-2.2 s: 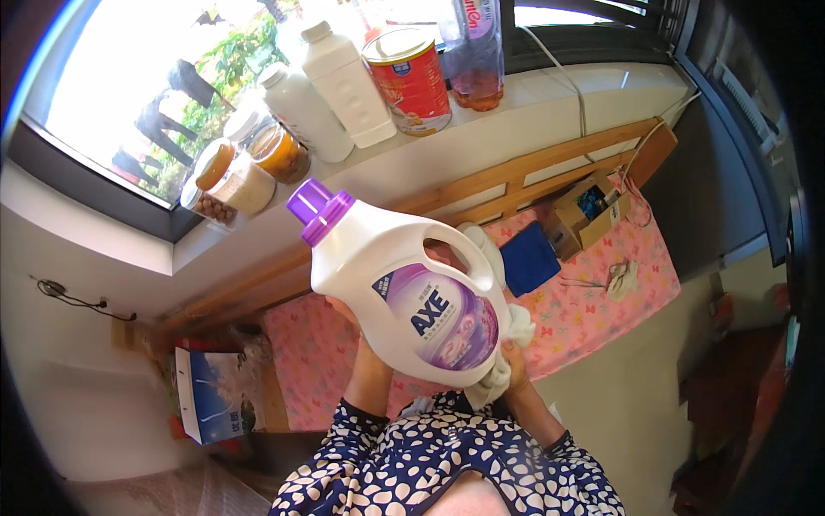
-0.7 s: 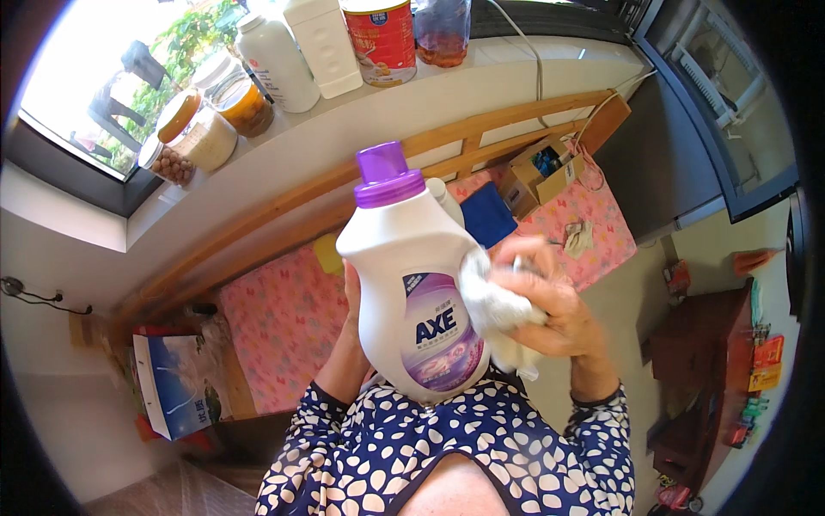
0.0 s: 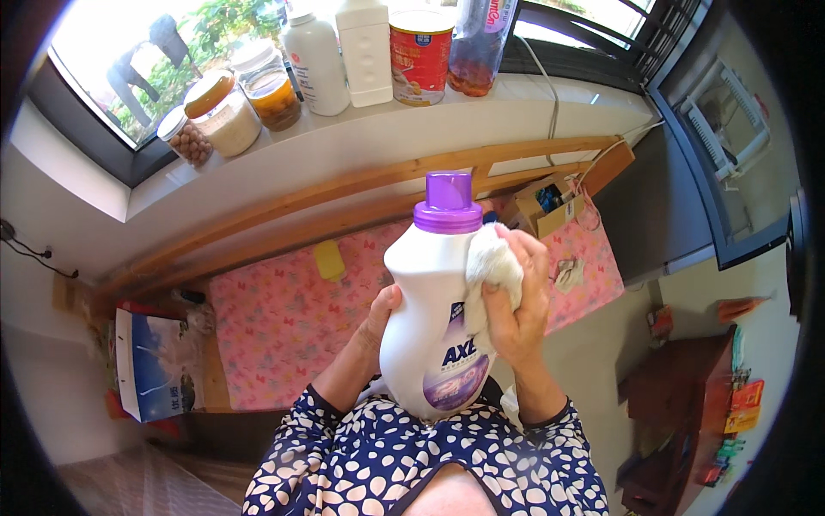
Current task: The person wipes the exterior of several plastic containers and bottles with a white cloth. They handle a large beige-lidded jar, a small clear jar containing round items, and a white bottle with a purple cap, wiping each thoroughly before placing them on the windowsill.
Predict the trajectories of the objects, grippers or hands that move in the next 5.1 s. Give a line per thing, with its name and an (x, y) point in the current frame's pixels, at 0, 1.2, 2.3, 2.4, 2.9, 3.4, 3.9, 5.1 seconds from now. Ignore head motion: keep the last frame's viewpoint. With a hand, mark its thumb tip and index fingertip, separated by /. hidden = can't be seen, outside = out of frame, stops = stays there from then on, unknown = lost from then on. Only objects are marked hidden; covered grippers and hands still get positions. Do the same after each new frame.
white AXE detergent bottle with purple cap: (436, 307) (434, 294) (429, 310) (427, 333) (422, 306) (430, 306) (415, 299) (426, 295)
white cloth: (492, 268) (421, 326) (431, 278) (410, 267) (430, 273) (491, 263) (448, 302) (504, 303)
left hand: (389, 281)/(443, 268) (389, 273)/(446, 268) (405, 285)/(446, 275) (416, 282)/(451, 274) (394, 290)/(438, 277) (373, 293)/(420, 278) (366, 289)/(416, 264) (407, 308)/(401, 254)
right hand: (482, 286)/(501, 235) (427, 353)/(412, 320) (441, 301)/(434, 248) (430, 290)/(418, 243) (434, 287)/(439, 237) (471, 234)/(452, 234) (439, 320)/(450, 281) (492, 307)/(477, 291)

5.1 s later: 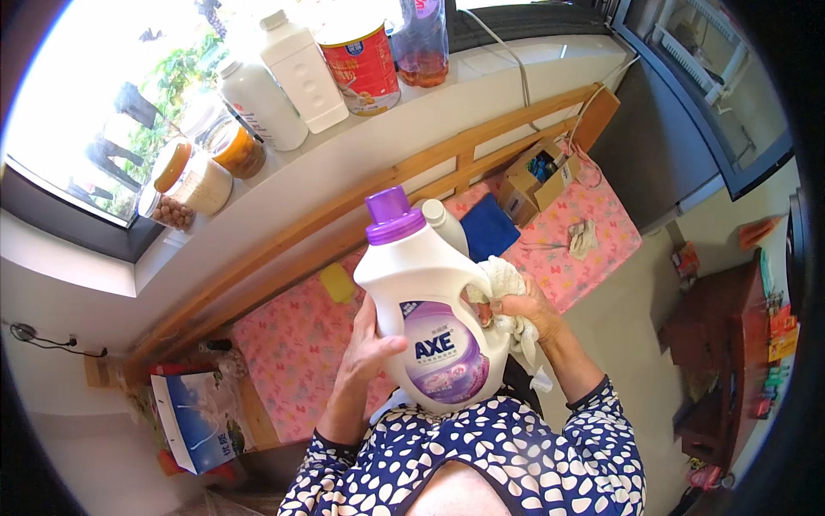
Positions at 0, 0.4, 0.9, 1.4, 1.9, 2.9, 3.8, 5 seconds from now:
white AXE detergent bottle with purple cap: (425, 310) (416, 304) (423, 309) (430, 314) (431, 314) (416, 320) (378, 271) (332, 269)
white cloth: (508, 299) (511, 305) (422, 280) (495, 297) (522, 354) (479, 364) (494, 283) (462, 248)
left hand: (406, 330)/(394, 273) (387, 329)/(394, 272) unknown
right hand: (496, 307)/(478, 293) (490, 320)/(478, 302) (431, 262)/(402, 239) (499, 283)/(469, 269) (514, 352)/(484, 338) (486, 385)/(490, 356) (506, 276)/(488, 262) (469, 250)/(452, 227)

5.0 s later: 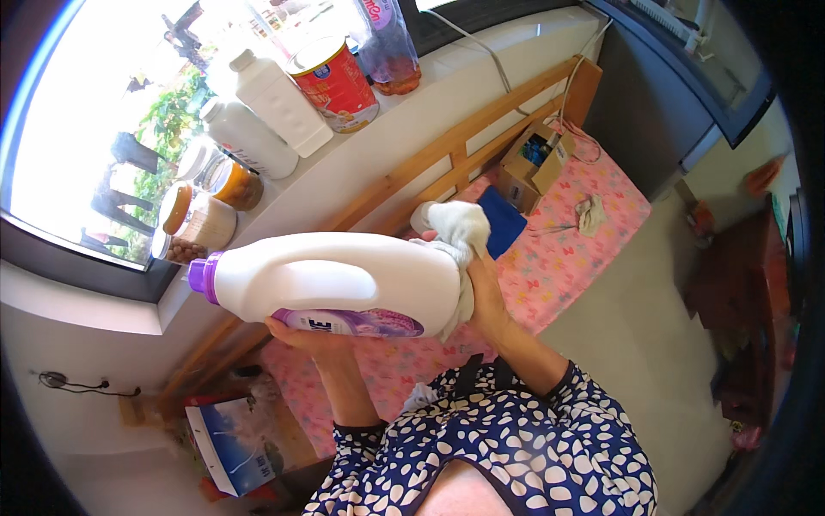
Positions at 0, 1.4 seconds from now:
white AXE detergent bottle with purple cap: (335, 284) (336, 329)
white cloth: (458, 245) (430, 297)
left hand: (261, 320)/(274, 275) (291, 355)/(314, 286)
right hand: (463, 246)/(445, 226) (452, 311)/(412, 289)

